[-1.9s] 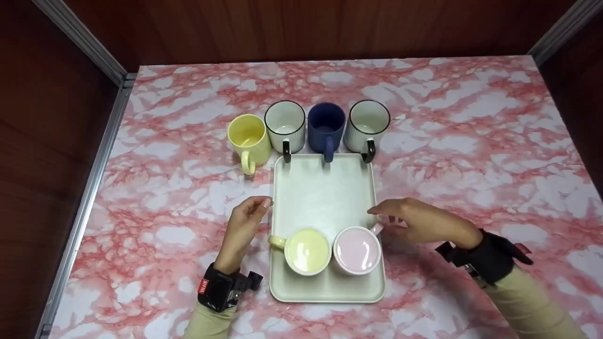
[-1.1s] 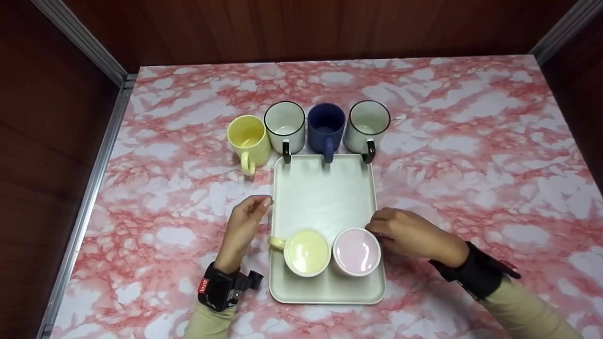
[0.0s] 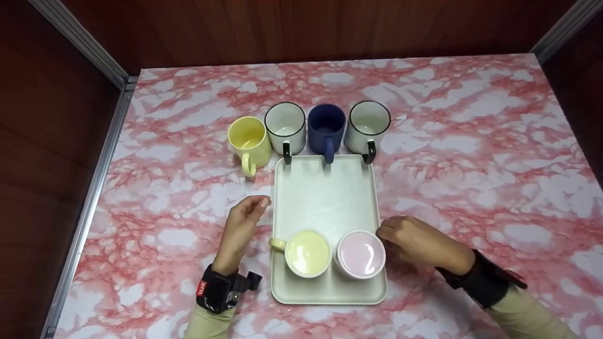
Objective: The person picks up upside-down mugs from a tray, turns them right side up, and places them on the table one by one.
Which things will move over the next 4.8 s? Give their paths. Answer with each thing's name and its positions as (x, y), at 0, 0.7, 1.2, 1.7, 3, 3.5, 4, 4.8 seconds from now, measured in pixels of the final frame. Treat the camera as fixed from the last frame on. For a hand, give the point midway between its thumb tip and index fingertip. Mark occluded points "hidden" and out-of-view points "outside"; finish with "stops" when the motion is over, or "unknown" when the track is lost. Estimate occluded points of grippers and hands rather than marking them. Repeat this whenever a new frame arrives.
pink mug: (360, 254) (369, 240) (368, 217) (365, 197) (371, 171) (369, 171) (365, 172) (362, 176)
left hand: (272, 197) (272, 197) (276, 195) (285, 194) (351, 207) (361, 203) (364, 204) (366, 205)
right hand: (392, 239) (402, 231) (406, 221) (394, 212) (385, 203) (383, 203) (380, 204) (376, 209)

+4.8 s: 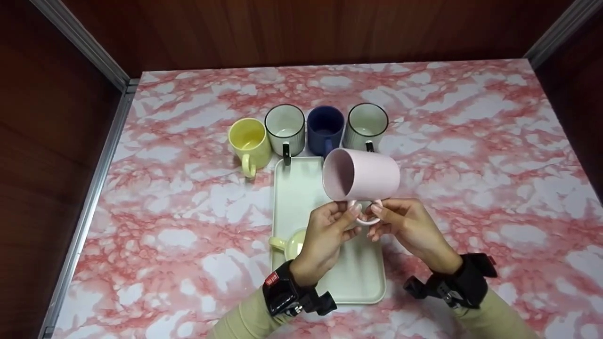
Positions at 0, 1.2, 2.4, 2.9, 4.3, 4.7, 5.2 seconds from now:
pink mug: (361, 175) (361, 178) (395, 170) (400, 167) (401, 157) (402, 150) (405, 144)
left hand: (365, 204) (373, 206) (404, 195) (408, 188) (405, 174) (399, 172) (412, 164)
right hand: (374, 208) (386, 206) (425, 194) (431, 194) stops

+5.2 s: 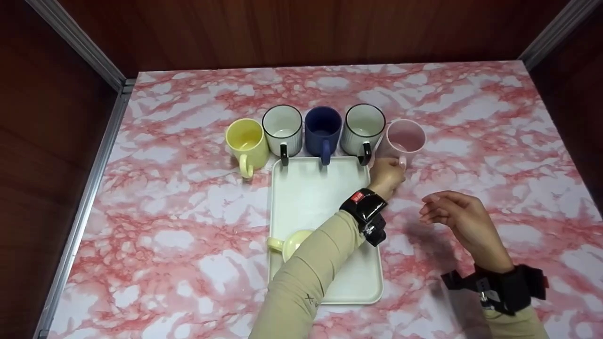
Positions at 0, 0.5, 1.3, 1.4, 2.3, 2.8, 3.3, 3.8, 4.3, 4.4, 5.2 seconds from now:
left hand: (409, 165) (415, 154) (421, 156) (421, 156) (422, 171) (424, 178) (407, 183) (358, 186) (314, 203) (307, 207) (284, 242)
right hand: (431, 195) (433, 196) (434, 197) (433, 197) (431, 198) (420, 200) (410, 211) (408, 216) (407, 216) (407, 216) (412, 212)

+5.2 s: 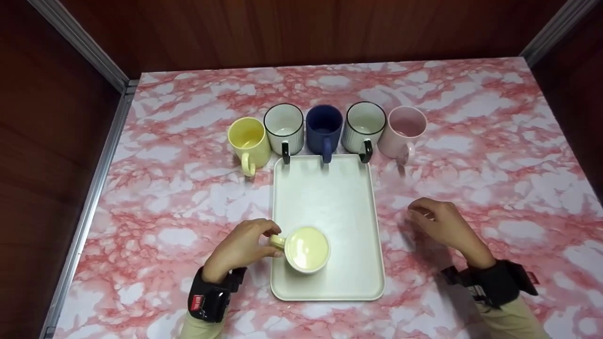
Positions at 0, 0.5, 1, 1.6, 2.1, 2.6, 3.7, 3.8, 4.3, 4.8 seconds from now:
pale yellow mug: (306, 250) (308, 249) (311, 250) (320, 246) (324, 241) (326, 237) (335, 215) (338, 214) (347, 211) (353, 207)
left hand: (286, 239) (290, 243) (292, 247) (302, 250) (305, 247) (309, 242) (316, 226) (318, 226) (327, 223) (331, 223)
right hand: (413, 208) (411, 210) (411, 211) (408, 212) (405, 213) (397, 219) (370, 247) (368, 248) (359, 245) (356, 243)

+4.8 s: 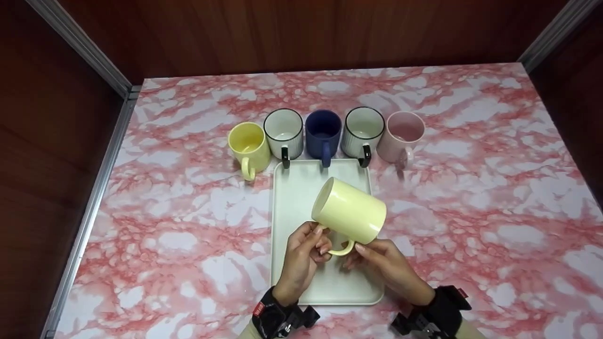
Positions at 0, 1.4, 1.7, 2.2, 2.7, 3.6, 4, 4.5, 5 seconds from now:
pale yellow mug: (350, 211) (358, 210) (359, 209) (360, 211) (359, 212) (391, 203) (412, 201) (431, 192) (444, 183)
left hand: (329, 227) (342, 232) (347, 233) (349, 234) (353, 236) (334, 229) (327, 227) stops
right hand: (355, 247) (363, 243) (365, 241) (367, 240) (372, 244) (404, 234) (421, 231) (438, 219) (450, 208)

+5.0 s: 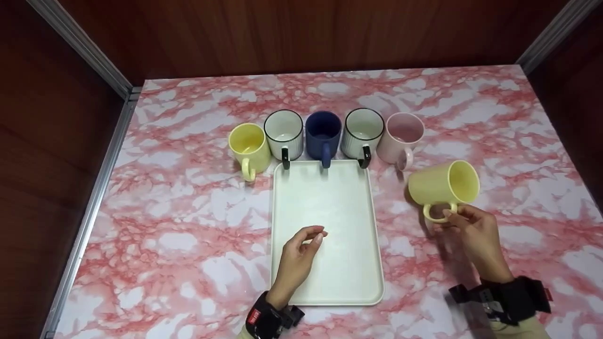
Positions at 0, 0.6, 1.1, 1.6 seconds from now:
pale yellow mug: (444, 184) (446, 170) (447, 160) (445, 153)
left hand: (327, 229) (332, 238) (331, 242) (330, 243)
right hand: (450, 209) (452, 193) (452, 181) (451, 171)

